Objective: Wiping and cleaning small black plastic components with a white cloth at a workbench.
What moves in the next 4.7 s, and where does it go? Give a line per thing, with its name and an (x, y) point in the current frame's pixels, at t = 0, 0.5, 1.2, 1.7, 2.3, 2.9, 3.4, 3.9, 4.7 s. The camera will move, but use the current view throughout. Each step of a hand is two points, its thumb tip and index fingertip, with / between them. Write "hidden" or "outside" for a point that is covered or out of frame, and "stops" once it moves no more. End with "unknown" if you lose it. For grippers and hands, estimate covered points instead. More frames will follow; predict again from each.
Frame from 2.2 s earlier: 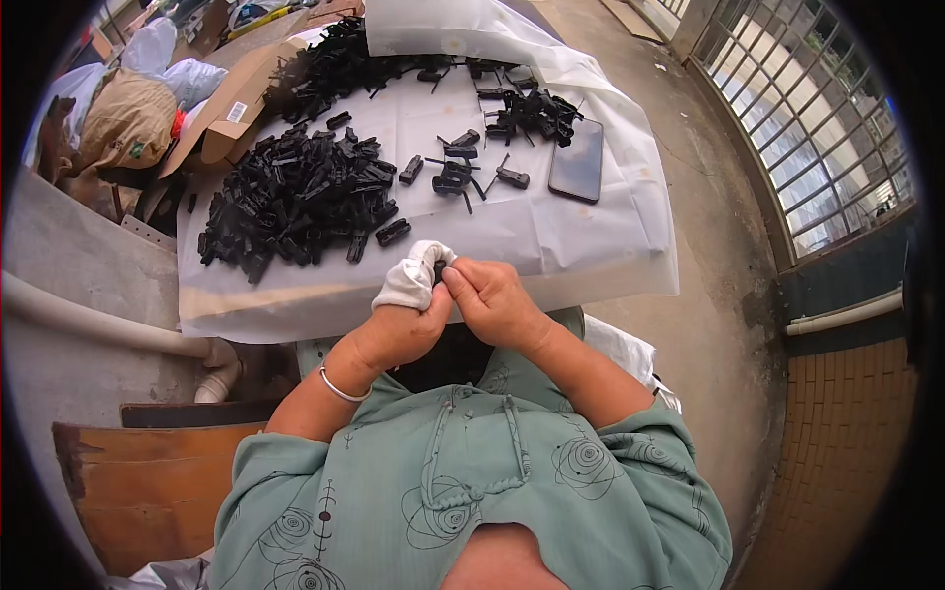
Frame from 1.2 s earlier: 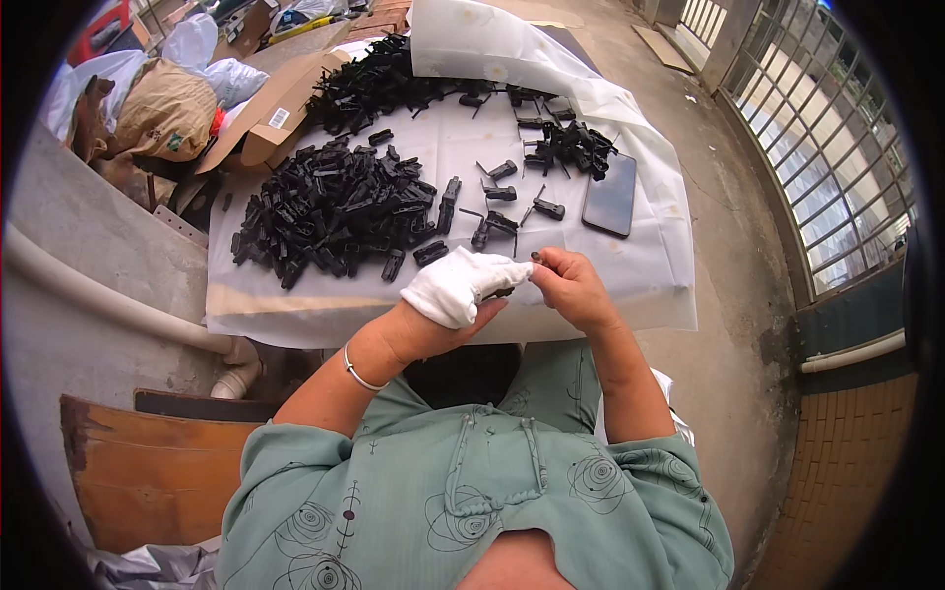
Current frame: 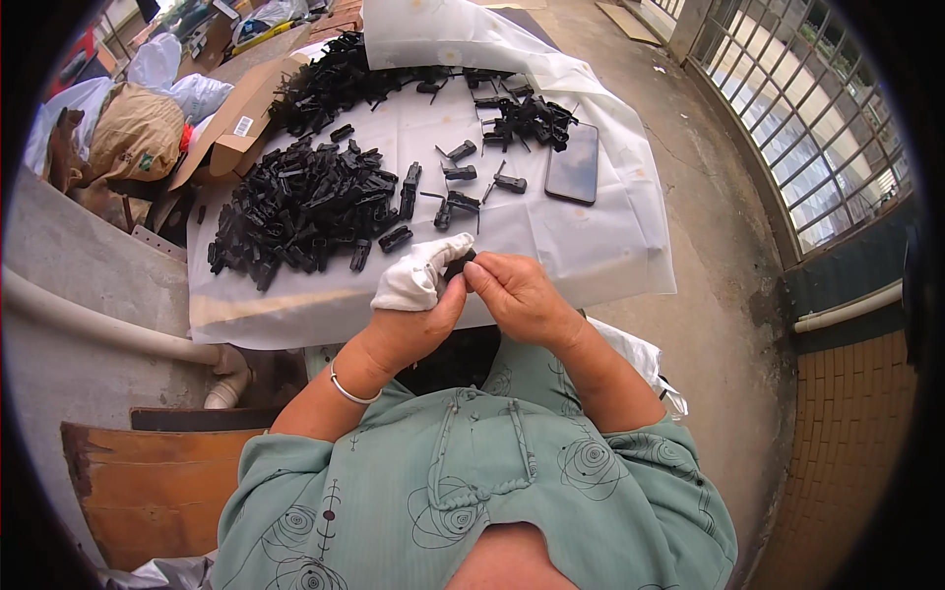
small black plastic component: (464, 201) (464, 201) (464, 201) (464, 201) (464, 201) (467, 217) (454, 246) (457, 252) (455, 258)
left hand: (461, 278)/(463, 244) (454, 285)/(456, 254) (457, 270)/(452, 237) (451, 284)/(465, 262) (448, 280)/(458, 263) (440, 258)/(434, 216) (458, 253)/(454, 231) (458, 270)/(463, 240) (453, 274)/(456, 243)
right hand: (470, 271)/(474, 284) (458, 267)/(455, 287) (475, 265)/(472, 274) (462, 279)/(471, 286) (450, 277)/(458, 294) (489, 236)/(486, 230) (473, 270)/(480, 260) (473, 264)/(478, 271) (455, 263)/(451, 283)

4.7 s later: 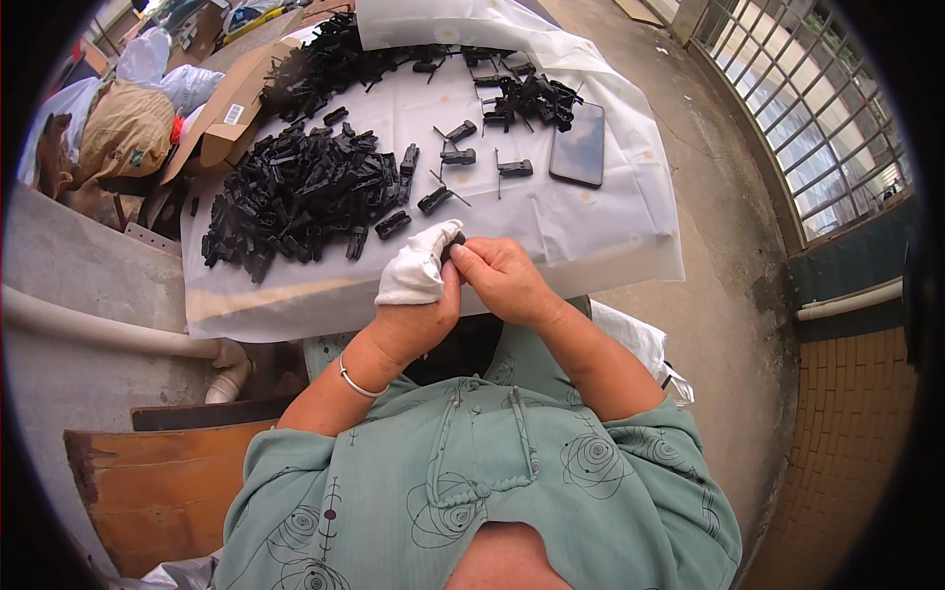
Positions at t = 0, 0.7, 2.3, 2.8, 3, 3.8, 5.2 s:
small black plastic component: (453, 245) (447, 257) (406, 253) (404, 274) (404, 273) (386, 236) hidden
small black plastic component: (434, 201) (434, 201) (434, 201) (434, 201) (434, 201) (434, 201) (446, 254)
small thin trimming blade: hidden hidden (469, 289) (458, 267) hidden hidden hidden
left hand: (452, 261)/(453, 228) (451, 269)/(451, 245) (422, 265)/(428, 240) (424, 290)/(436, 264) (425, 286)/(431, 262) (399, 246)/(399, 210) (440, 255)/(446, 233)
right hand: (453, 249)/(450, 270) (468, 270)/(467, 295) (459, 299)/(451, 290) (438, 270)/(446, 267) (432, 276)/(445, 289) (427, 246)/(442, 253) (421, 303)/(423, 287)

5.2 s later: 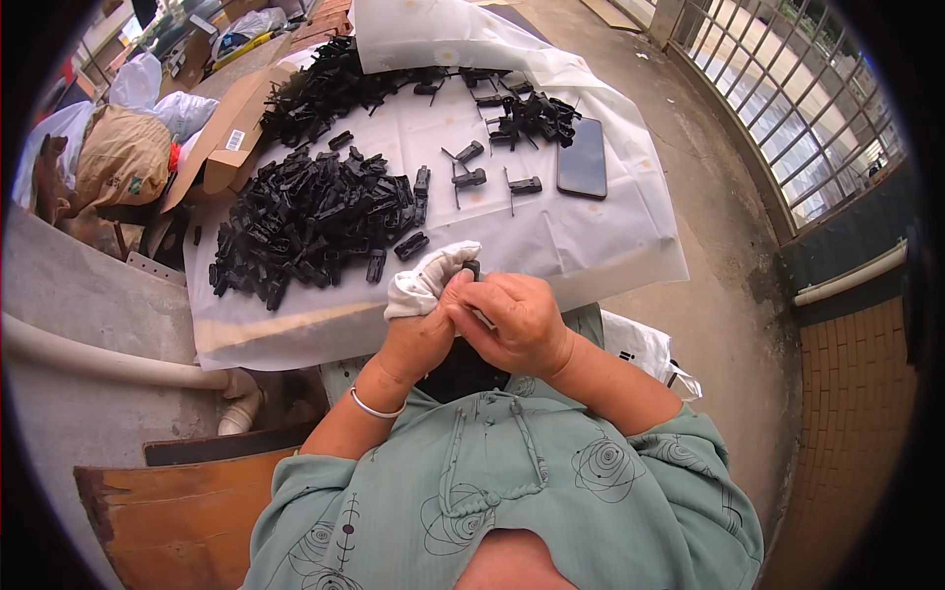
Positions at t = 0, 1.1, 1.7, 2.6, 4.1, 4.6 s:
small black plastic component: (470, 271) (456, 278) (453, 288) (441, 275) (450, 272) (435, 273)
left hand: (467, 272)/(470, 250) (454, 296)/(461, 260) (450, 300)/(459, 268) (447, 280)/(452, 256) (460, 277)/(455, 255) (429, 278)/(436, 238)
right hand: (452, 319)/(456, 303) (455, 280)/(462, 295) (451, 291)/(452, 303) (452, 273)/(458, 287) (462, 267)/(471, 281) (468, 295)/(466, 288)

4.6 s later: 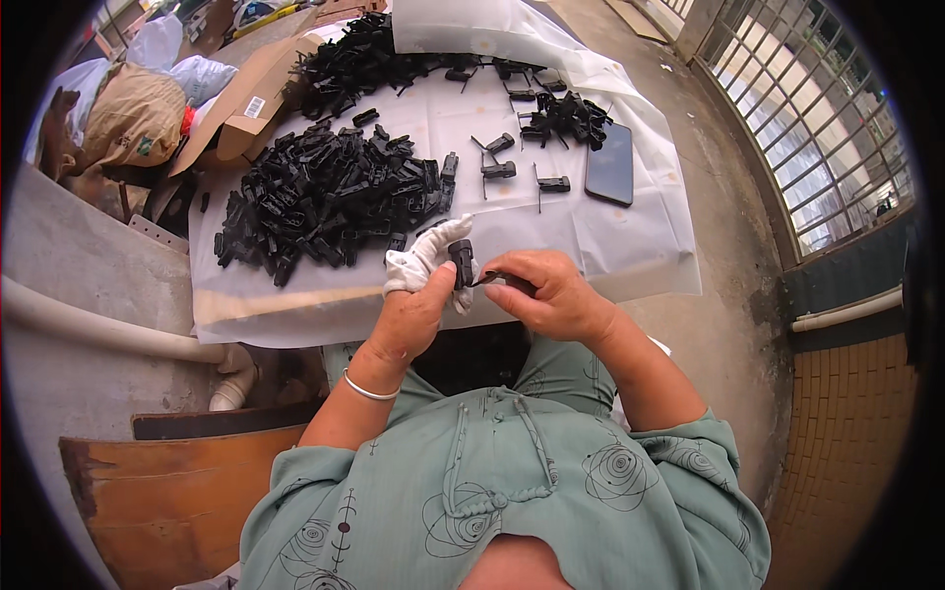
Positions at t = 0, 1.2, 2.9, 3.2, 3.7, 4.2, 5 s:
small black plastic component: (461, 263) (467, 283) hidden hidden hidden hidden hidden
small black plastic component: (499, 170) (499, 170) (471, 253) (475, 253) (478, 249) (475, 253) (468, 254)
left hand: (454, 266)/(463, 227) (475, 292)/(486, 260) (439, 231)/(460, 229) (462, 245)/(473, 226) (481, 270)/(480, 231) (469, 270)/(480, 237) (475, 267)/(489, 234)
right hand: (493, 288)/(491, 280) (488, 286)/(497, 300) (495, 240)/(476, 224) (497, 254)/(474, 226) (488, 239)/(496, 249) (473, 254)/(481, 271) (480, 277)/(492, 280)

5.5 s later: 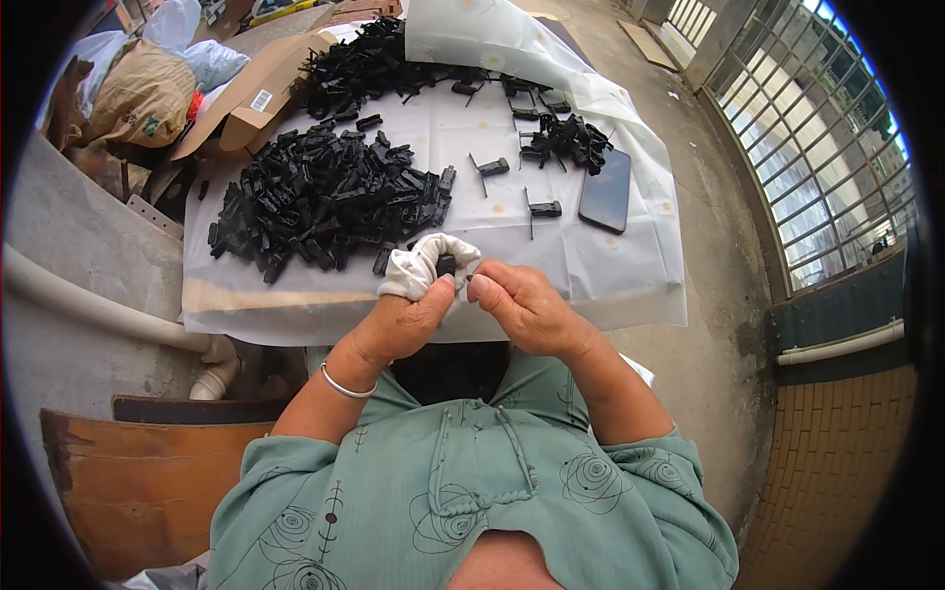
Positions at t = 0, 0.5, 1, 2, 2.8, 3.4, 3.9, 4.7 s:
small black plastic component: (446, 267) (452, 247) hidden hidden hidden hidden hidden hidden
small black plastic component: (545, 209) (545, 209) (516, 230) (412, 373) hidden hidden hidden (429, 328)
round bucket of black plastic pieces: (450, 373) (450, 373) (450, 373) (450, 373) (450, 352) (441, 356) (442, 356) (452, 380)
small thin trimming blade: hidden hidden hidden hidden hidden (502, 312) (494, 318) (471, 337)
left hand: (452, 286)/(469, 261) (463, 267)/(471, 233) (444, 246)/(457, 239) (420, 378)/(424, 367) (429, 406)/(432, 391) (417, 412)/(417, 397) (430, 392)/(432, 373) (444, 336)/(441, 326)
right hand: (470, 282)/(475, 294) (473, 262)/(476, 272) (531, 238)/(532, 221) (502, 344)/(496, 335) (513, 340)/(513, 336) (500, 331)/(501, 327) (503, 347)/(498, 341) (452, 351)/(453, 325)

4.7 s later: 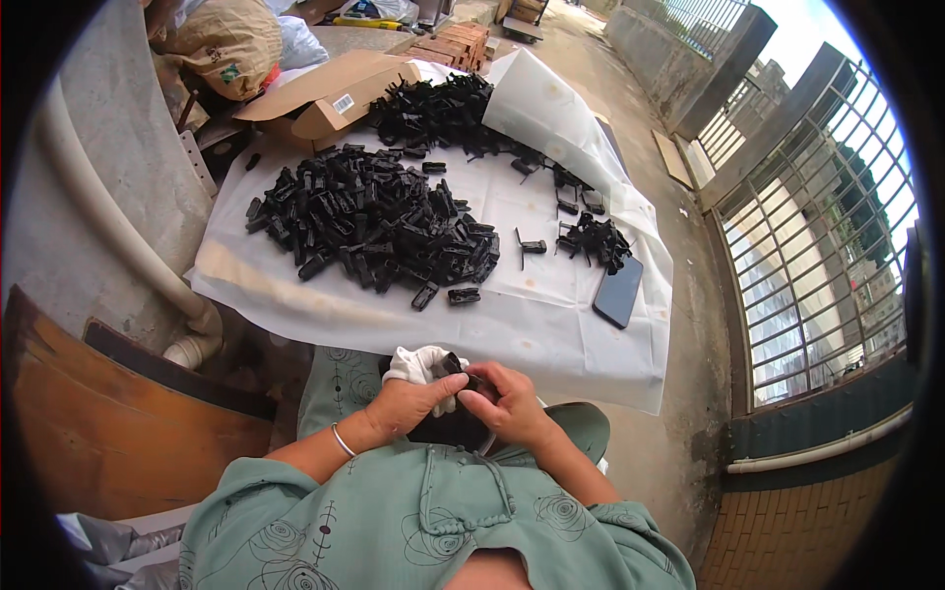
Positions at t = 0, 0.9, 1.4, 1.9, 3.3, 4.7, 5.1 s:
small black plastic component: (453, 366) (458, 339) (469, 353) (462, 351) (467, 343) hidden hidden
small thin trimming blade: (481, 383) (490, 360) (495, 345) hidden hidden hidden hidden
bunch of black plastic components: hidden hidden hidden hidden hidden (398, 121) (421, 131)
left hand: (462, 376)/(459, 368) (466, 341)/(454, 336) (471, 369)/(479, 346) (463, 362)/(466, 331) (470, 353)/(479, 335) (398, 114)/(372, 111) (430, 107)/(429, 116)
right hand: (462, 392)/(467, 370) (445, 394)/(443, 383) (478, 340)/(491, 337) (473, 346)/(478, 361) (473, 345)/(475, 355) (517, 287)/(529, 284) (506, 304)/(517, 293)

